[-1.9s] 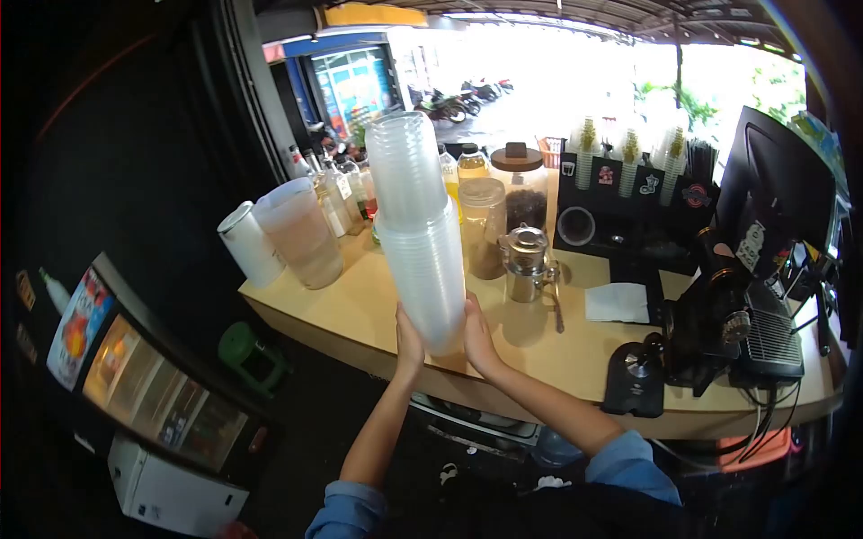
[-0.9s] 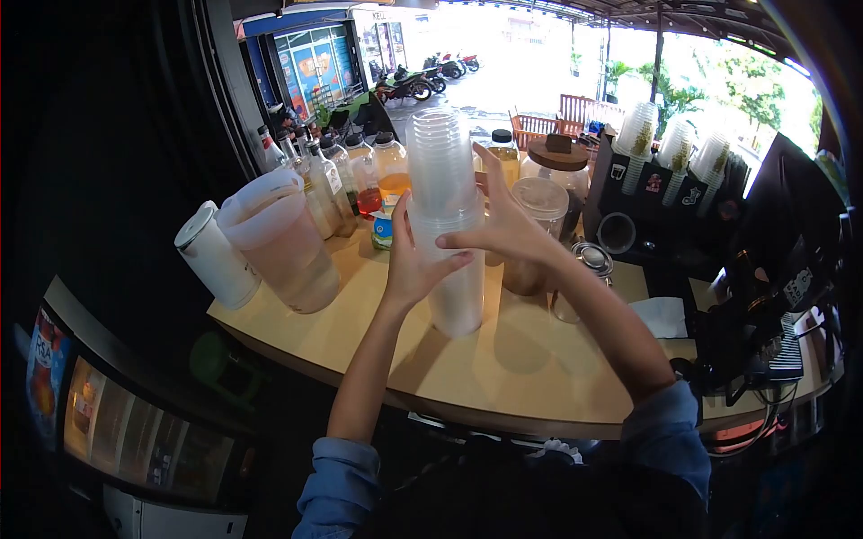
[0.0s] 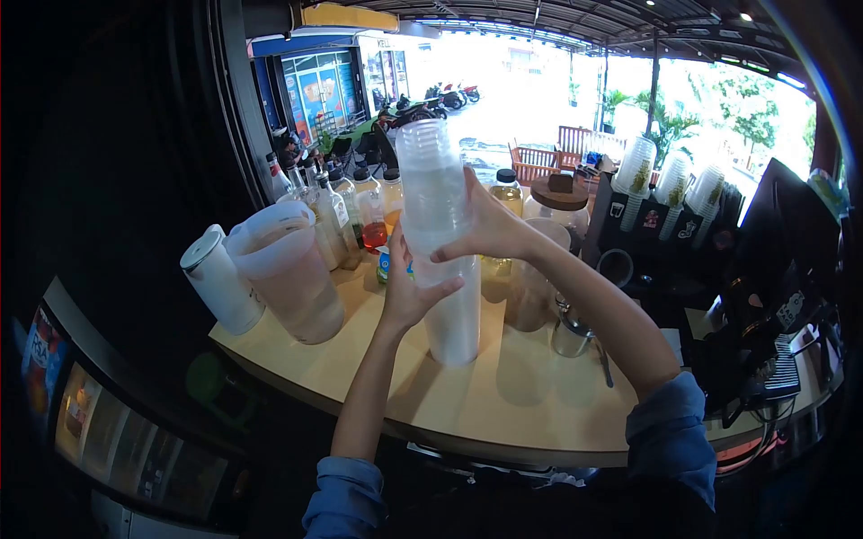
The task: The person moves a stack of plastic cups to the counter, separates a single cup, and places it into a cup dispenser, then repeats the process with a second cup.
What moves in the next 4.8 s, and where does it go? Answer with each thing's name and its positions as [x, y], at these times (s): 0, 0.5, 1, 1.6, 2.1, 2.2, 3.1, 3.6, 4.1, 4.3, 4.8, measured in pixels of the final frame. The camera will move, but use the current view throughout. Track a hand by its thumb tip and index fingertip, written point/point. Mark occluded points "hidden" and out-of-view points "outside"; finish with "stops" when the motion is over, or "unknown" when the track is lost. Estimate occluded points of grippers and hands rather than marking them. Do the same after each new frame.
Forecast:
short stack of clear cups with yellow logo: [433, 189] [435, 140] [584, 165] [647, 244] [640, 293] [643, 296] [542, 370] [558, 371] [565, 370] [562, 372] [556, 376]
left hand: [464, 282]/[413, 219] [462, 221]/[387, 158] [550, 197]/[543, 134] [626, 271]/[608, 208] [606, 330]/[599, 271] [607, 334]/[599, 274] [548, 395]/[546, 340] [563, 401]/[567, 347] stops
right hand: [436, 255]/[442, 165] [431, 216]/[450, 122] [607, 173]/[558, 173] [661, 249]/[653, 230] [685, 278]/[671, 269] [682, 292]/[665, 283] [562, 378]/[557, 375] [567, 377]/[569, 383] [578, 382]/[580, 363] [572, 383]/[573, 355] [565, 387]/[569, 362]

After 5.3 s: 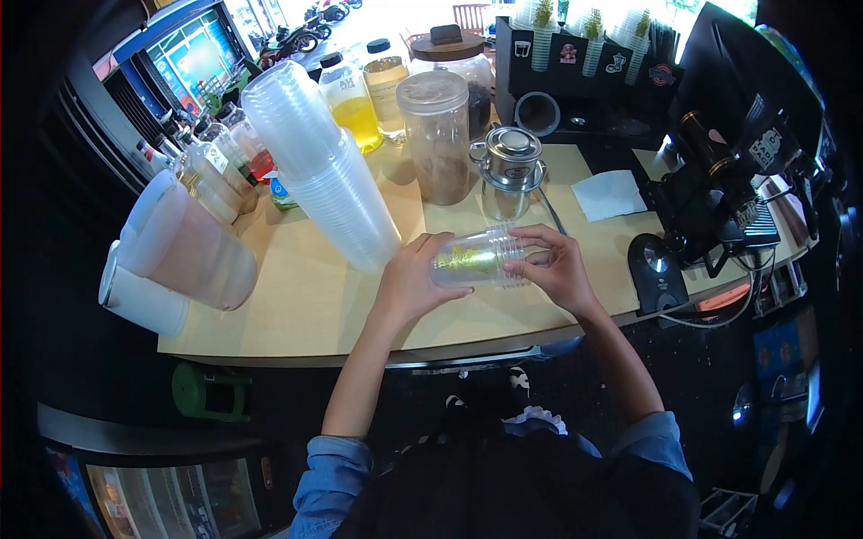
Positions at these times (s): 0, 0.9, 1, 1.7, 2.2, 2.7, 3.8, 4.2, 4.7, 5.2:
short stack of clear cups with yellow logo: [479, 260] [481, 259] [479, 258] [477, 258] [475, 232] [501, 141] [580, 4] [578, 3] [590, 5] [590, 5]
left hand: [466, 293]/[451, 238] [476, 294]/[455, 241] [478, 295]/[455, 241] [476, 290]/[454, 241] [460, 243]/[431, 210] [539, 132]/[485, 100] [607, 1]/outside [599, 13]/outside [588, 40]/[568, 25] [312, 226]/[251, 195]
right hand: [510, 266]/[509, 233] [512, 271]/[513, 238] [509, 276]/[511, 239] [508, 274]/[510, 230] [504, 260]/[533, 194] [562, 177]/[597, 113] outside [612, 5]/outside outside [335, 211]/[341, 115]

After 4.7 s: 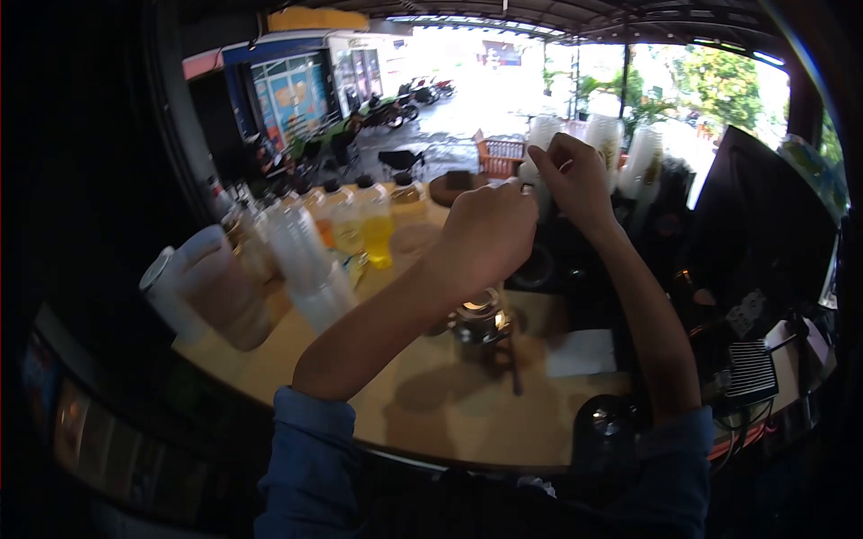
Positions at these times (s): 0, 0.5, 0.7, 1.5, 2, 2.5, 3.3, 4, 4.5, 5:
short stack of clear cups with yellow logo: [293, 234] [293, 234] [299, 258] [287, 241] [330, 253] [383, 360] [383, 390] [386, 390] stops
left hand: [528, 222]/[517, 204] [300, 327]/[267, 288] [327, 335]/[287, 282] [324, 320]/[298, 268] [303, 306]/[263, 254] [391, 384]/[397, 315] [389, 403]/[397, 367] [391, 410]/[392, 365] [386, 403]/[384, 362] [396, 402]/[395, 362]
right hand: [533, 161]/[548, 165] [315, 323]/[339, 252] [305, 322]/[332, 253] [280, 290]/[318, 227] [343, 291]/[363, 250] [446, 344]/[443, 344] [429, 398]/[421, 396] [423, 402]/[425, 385] [433, 401]/[435, 383] [428, 397]/[429, 378]

